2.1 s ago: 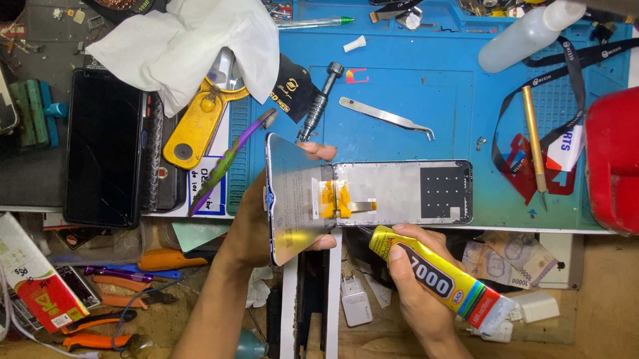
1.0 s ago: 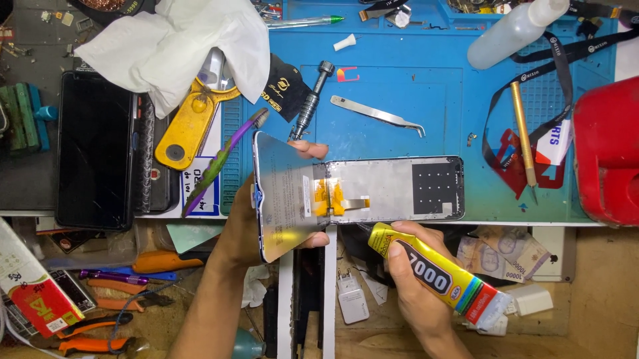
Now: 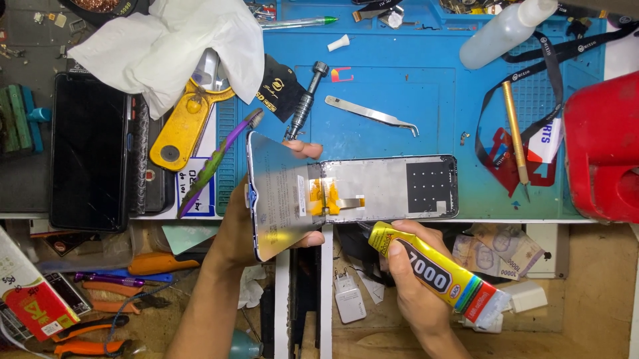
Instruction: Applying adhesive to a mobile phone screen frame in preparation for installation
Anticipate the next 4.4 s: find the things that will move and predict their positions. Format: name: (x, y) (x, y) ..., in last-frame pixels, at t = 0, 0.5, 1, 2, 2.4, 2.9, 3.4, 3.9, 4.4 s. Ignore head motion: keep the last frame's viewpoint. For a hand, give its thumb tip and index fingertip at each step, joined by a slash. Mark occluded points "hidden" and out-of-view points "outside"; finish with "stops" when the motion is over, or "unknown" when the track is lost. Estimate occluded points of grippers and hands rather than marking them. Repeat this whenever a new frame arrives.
yellow 7000 glue tube: (436, 276) (439, 276) (442, 277) (439, 277) (442, 277) (447, 278) (451, 278) (453, 279) (459, 278)
right hand: (395, 245)/(397, 226) (398, 246)/(399, 227) (400, 245)/(401, 226) (398, 246)/(398, 227) (403, 245)/(404, 227) (406, 246)/(408, 228) (410, 246)/(412, 227) (413, 246)/(414, 227) (418, 246)/(419, 227)

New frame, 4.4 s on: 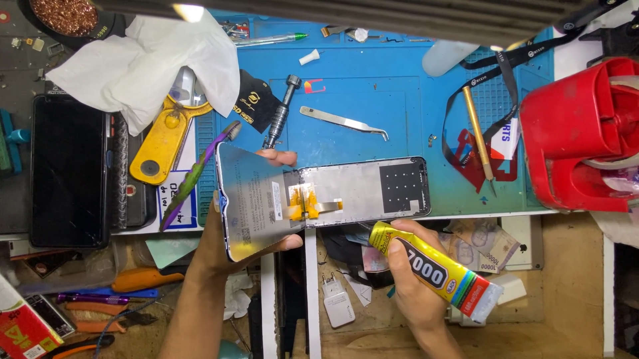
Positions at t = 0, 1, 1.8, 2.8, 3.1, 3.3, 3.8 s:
yellow 7000 glue tube: (433, 271) (439, 270) (442, 270) (449, 270) (450, 269) (452, 270) (456, 268)
right hand: (394, 243)/(394, 226) (401, 242)/(400, 226) (404, 242)/(404, 225) (410, 240)/(411, 223) (412, 240)/(413, 223) (414, 239)/(415, 224) (417, 239)/(418, 224)

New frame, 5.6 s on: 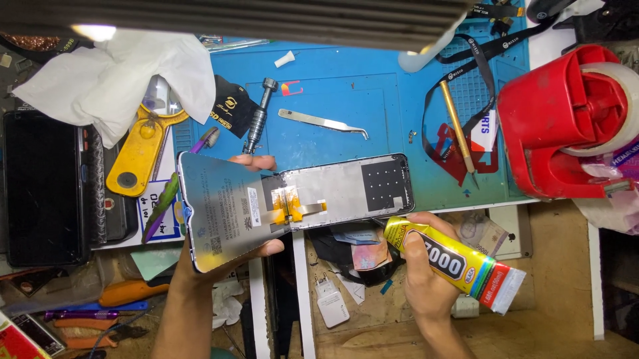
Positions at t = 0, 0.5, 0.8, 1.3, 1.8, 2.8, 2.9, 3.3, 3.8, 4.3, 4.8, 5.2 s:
yellow 7000 glue tube: (452, 263) (455, 263) (457, 263) (459, 263) (461, 262) (466, 261) (467, 262) (468, 262) (471, 261) (474, 261) (477, 261) (480, 260)
right hand: (413, 234)/(413, 220) (415, 233)/(416, 221) (418, 233)/(417, 221) (420, 234)/(420, 222) (423, 233)/(421, 221) (428, 232)/(428, 220) (429, 232)/(428, 220) (430, 233)/(429, 220) (433, 232)/(431, 220) (436, 232)/(435, 220) (437, 232)/(438, 221) (441, 232)/(441, 221)

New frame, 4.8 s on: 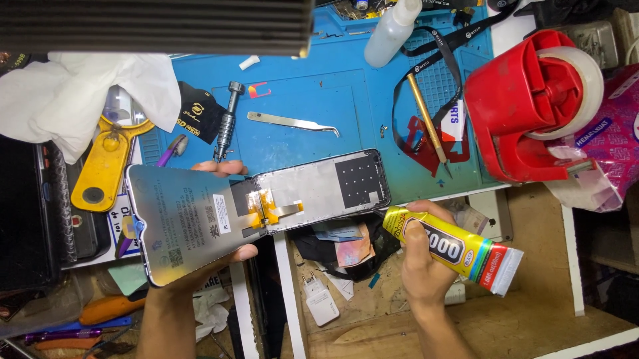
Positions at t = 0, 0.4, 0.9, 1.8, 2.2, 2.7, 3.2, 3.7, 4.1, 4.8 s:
yellow 7000 glue tube: (451, 249) (455, 249) (457, 249) (460, 248) (464, 247) (463, 247) (468, 246) (470, 244) (469, 244) (483, 241)
right hand: (412, 224)/(413, 213) (416, 224)/(416, 212) (421, 223)/(418, 210) (423, 223)/(422, 211) (427, 222)/(425, 210) (425, 222)/(425, 211) (431, 220)/(430, 209) (433, 218)/(432, 207) (433, 216)/(432, 205) (445, 219)/(443, 207)

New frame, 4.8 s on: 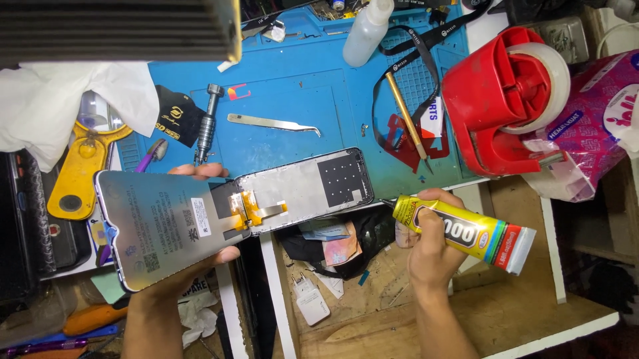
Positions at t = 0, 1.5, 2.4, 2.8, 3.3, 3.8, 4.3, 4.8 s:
yellow 7000 glue tube: (462, 233) (466, 203) (457, 204) stops
left hand: (225, 255)/(191, 172) (218, 276)/(201, 190) (175, 235)/(189, 169) (192, 245)/(189, 169) (206, 259)/(188, 174) (177, 233)/(189, 170) (183, 238)/(189, 172) (191, 251)/(189, 174)
right hand: (426, 213)/(424, 202) (423, 192)/(415, 177) (416, 188)/(410, 173) (413, 189)/(408, 174) (412, 188)/(406, 174) stops

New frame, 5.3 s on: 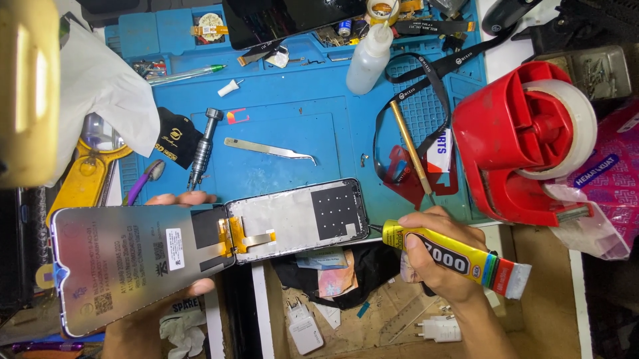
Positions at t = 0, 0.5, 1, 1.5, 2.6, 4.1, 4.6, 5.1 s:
left hand: (156, 277)/(170, 199) (159, 282)/(170, 201) (169, 294)/(179, 205) (169, 294)/(176, 203) (183, 295)/(174, 200) (163, 288)/(172, 204) (152, 275)/(169, 206) (157, 283)/(173, 199)

